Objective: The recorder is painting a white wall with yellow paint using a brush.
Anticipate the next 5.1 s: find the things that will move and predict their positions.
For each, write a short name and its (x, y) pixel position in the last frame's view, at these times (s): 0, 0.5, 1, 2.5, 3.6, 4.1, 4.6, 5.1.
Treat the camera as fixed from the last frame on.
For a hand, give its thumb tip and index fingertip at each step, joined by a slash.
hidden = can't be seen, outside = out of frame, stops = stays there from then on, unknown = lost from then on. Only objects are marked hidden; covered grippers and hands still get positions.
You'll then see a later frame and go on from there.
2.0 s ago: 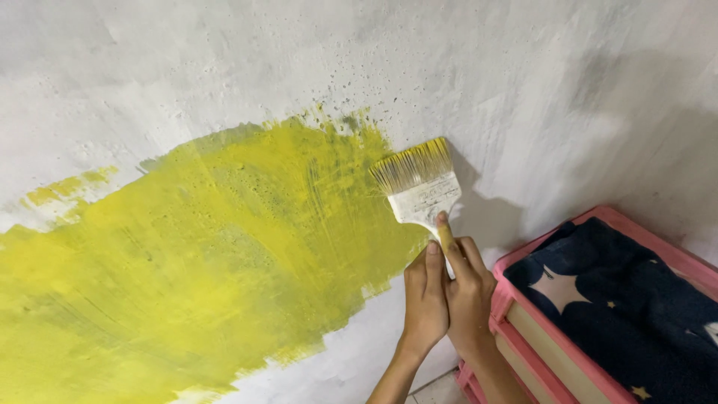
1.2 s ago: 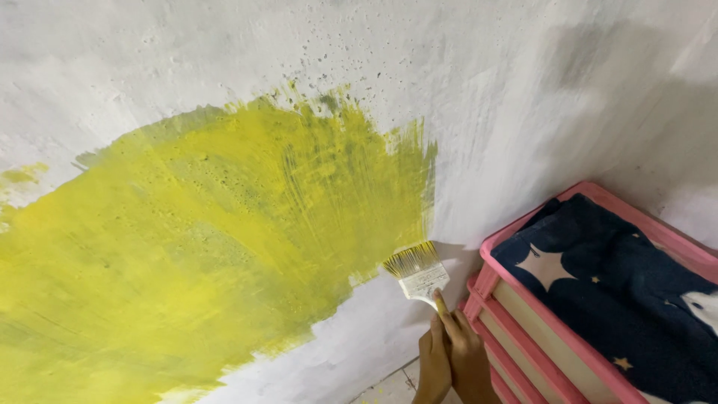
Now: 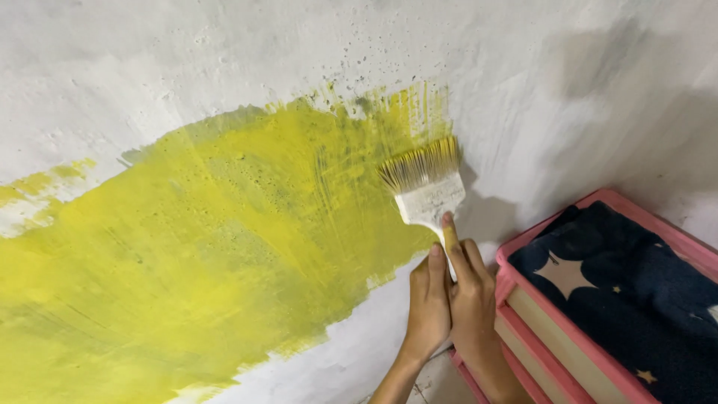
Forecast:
wide white-handled paintbrush: (430, 199) (433, 294) (436, 264) (425, 298) (394, 282) (394, 321) (465, 390) outside
left hand: (433, 248)/(454, 278) (441, 331)/(467, 351) (452, 299)/(479, 324) (431, 334)/(455, 354) (396, 324)/(419, 345) unknown
right hand: (446, 261)/(448, 216) (449, 339)/(447, 303) (466, 314)/(455, 272) (444, 350)/(441, 310) (407, 332)/(408, 296) (409, 366)/(425, 328) outside outside

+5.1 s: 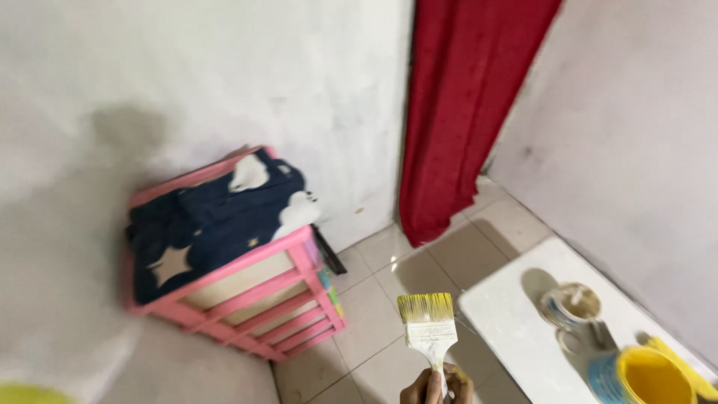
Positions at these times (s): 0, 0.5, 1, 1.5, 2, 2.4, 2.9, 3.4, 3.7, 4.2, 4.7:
wide white-handled paintbrush: (431, 334) (639, 386) outside outside outside outside outside outside outside outside outside
left hand: (432, 373)/(449, 373) outside outside outside outside outside outside outside outside outside outside
right hand: (442, 371)/(449, 367) outside outside outside outside outside outside outside outside outside outside

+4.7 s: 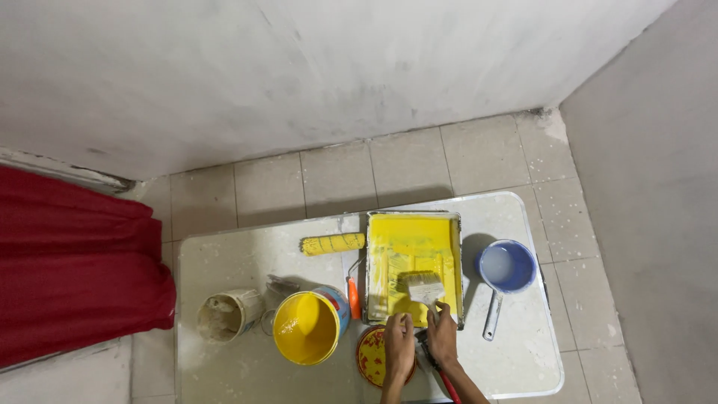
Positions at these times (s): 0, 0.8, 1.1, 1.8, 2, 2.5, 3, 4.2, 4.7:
wide white-handled paintbrush: (425, 292) (407, 310) (360, 329) outside outside outside outside outside hidden
left hand: (411, 317)/(408, 318) (411, 343)/(422, 344) (371, 372)/(377, 359) outside outside outside outside outside unknown
right hand: (432, 311)/(439, 303) (425, 342)/(426, 335) unknown

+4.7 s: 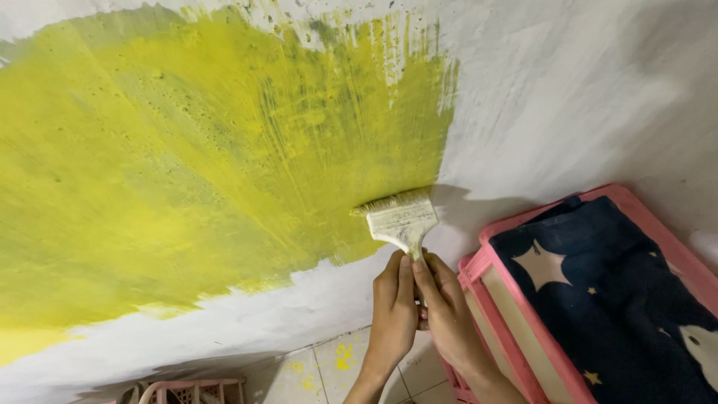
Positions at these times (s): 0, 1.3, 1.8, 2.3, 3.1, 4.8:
wide white-handled paintbrush: (403, 222) (402, 221) (409, 222) (416, 224) (454, 189) (460, 170)

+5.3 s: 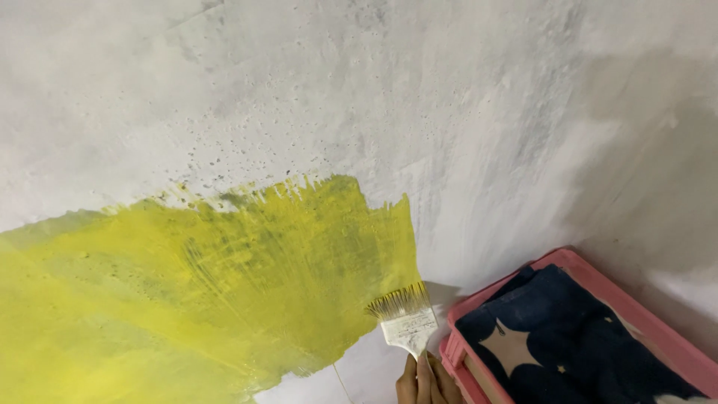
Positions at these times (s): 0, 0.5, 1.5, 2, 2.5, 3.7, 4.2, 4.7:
wide white-handled paintbrush: (416, 284) (432, 301) (413, 250) (411, 307) (409, 346) (395, 207) (371, 302) (330, 306)

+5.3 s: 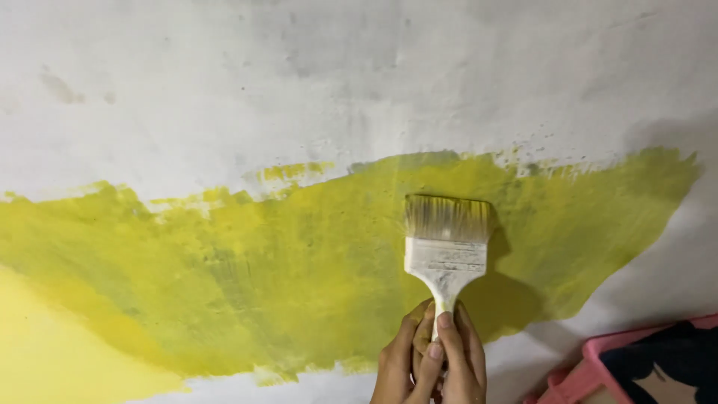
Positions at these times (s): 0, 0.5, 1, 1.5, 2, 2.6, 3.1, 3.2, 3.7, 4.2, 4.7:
wide white-handled paintbrush: (445, 259) (390, 238) (323, 213) (313, 247) (293, 257) (223, 251) (201, 273) (175, 242) (183, 300) (101, 286) (26, 215)
left hand: (434, 339)/(430, 299) (337, 351)/(348, 339) (310, 332)/(328, 322) (318, 320)/(330, 309) (267, 323)/(279, 305) (201, 320)/(225, 303) (175, 334)/(199, 323) (159, 312)/(183, 310) (165, 372)/(183, 346) (72, 389)/(119, 354) (21, 313)/(76, 293)

